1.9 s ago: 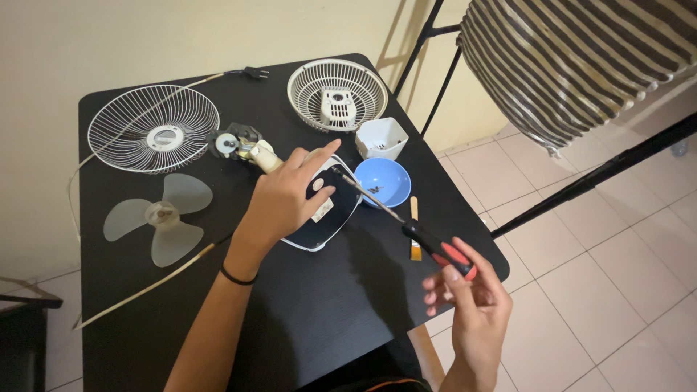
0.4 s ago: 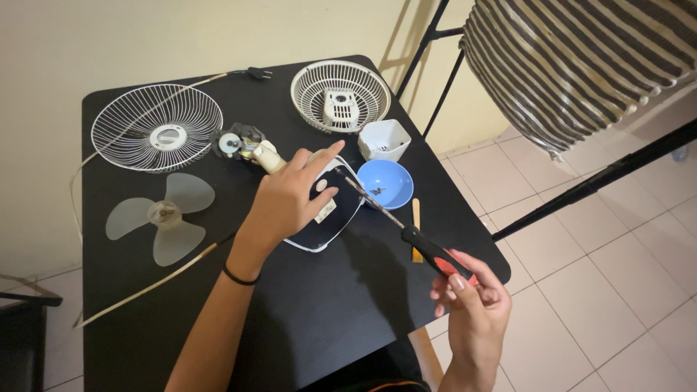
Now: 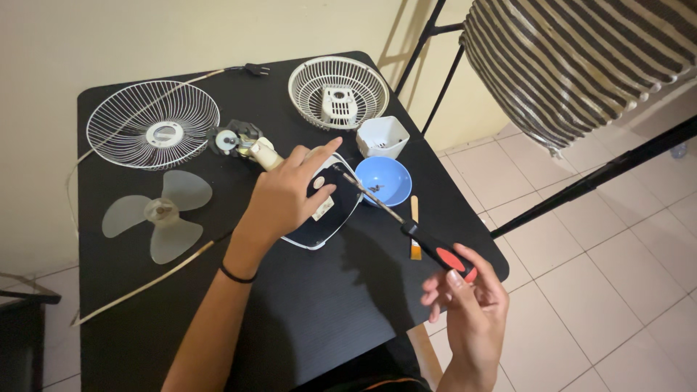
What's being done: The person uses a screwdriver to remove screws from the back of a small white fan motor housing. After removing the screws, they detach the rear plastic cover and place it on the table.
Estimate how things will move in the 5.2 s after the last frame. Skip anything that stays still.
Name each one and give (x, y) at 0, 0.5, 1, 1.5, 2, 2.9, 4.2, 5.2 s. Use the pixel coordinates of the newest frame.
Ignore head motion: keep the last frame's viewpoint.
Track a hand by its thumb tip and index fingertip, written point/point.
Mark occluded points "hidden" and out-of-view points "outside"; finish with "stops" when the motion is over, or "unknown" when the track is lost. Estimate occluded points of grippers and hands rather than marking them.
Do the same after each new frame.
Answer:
right hand: (454, 274)/(454, 248) (465, 268)/(455, 246) (447, 284)/(440, 254) (442, 286)/(440, 248) (453, 274)/(442, 249) (440, 267)/(447, 245) (434, 253)/(421, 242) (426, 257)/(446, 236)

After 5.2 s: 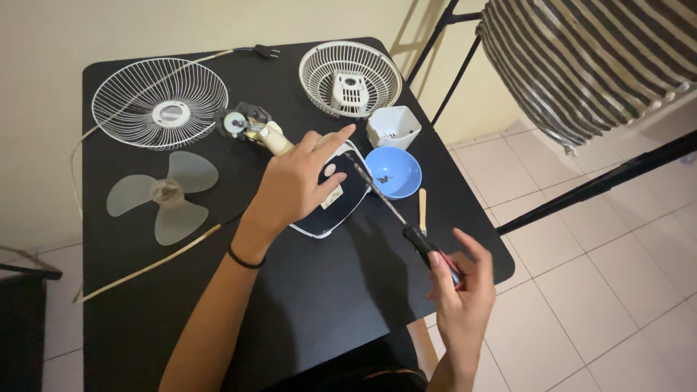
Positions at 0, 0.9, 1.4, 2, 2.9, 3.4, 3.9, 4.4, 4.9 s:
right hand: (434, 255)/(456, 234) (441, 255)/(464, 235) (455, 257)/(441, 242) (419, 262)/(433, 243) (434, 258)/(453, 245) (441, 258)/(461, 232) (447, 256)/(436, 241) (429, 253)/(445, 235) (454, 250)/(448, 239)

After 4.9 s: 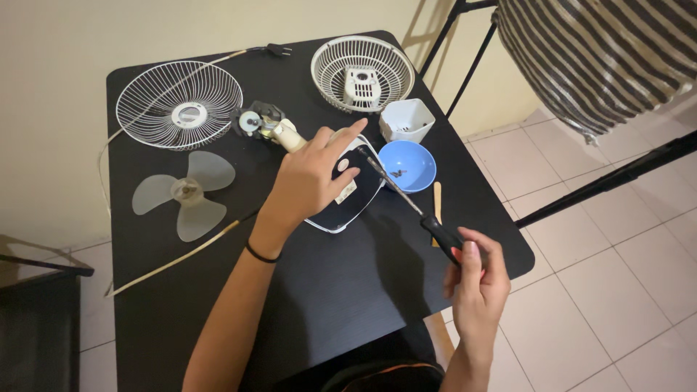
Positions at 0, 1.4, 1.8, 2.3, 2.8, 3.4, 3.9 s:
right hand: (469, 244)/(463, 233) (457, 247)/(471, 228) (476, 243)/(469, 234) (485, 244)/(457, 237) (458, 246)/(470, 230) (482, 241)/(469, 229) (459, 237)/(483, 218)

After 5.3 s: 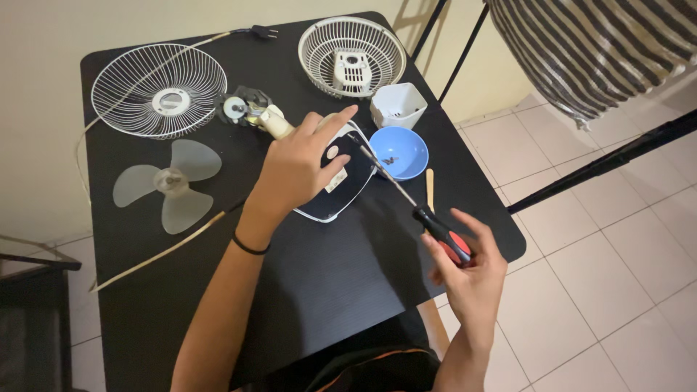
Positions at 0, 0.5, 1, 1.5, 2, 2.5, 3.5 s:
right hand: (427, 239)/(453, 213) (434, 235)/(444, 218) (439, 227)/(435, 219) (431, 232)/(451, 219) (434, 231)/(451, 221) (421, 234)/(443, 212) (445, 230)/(461, 213)

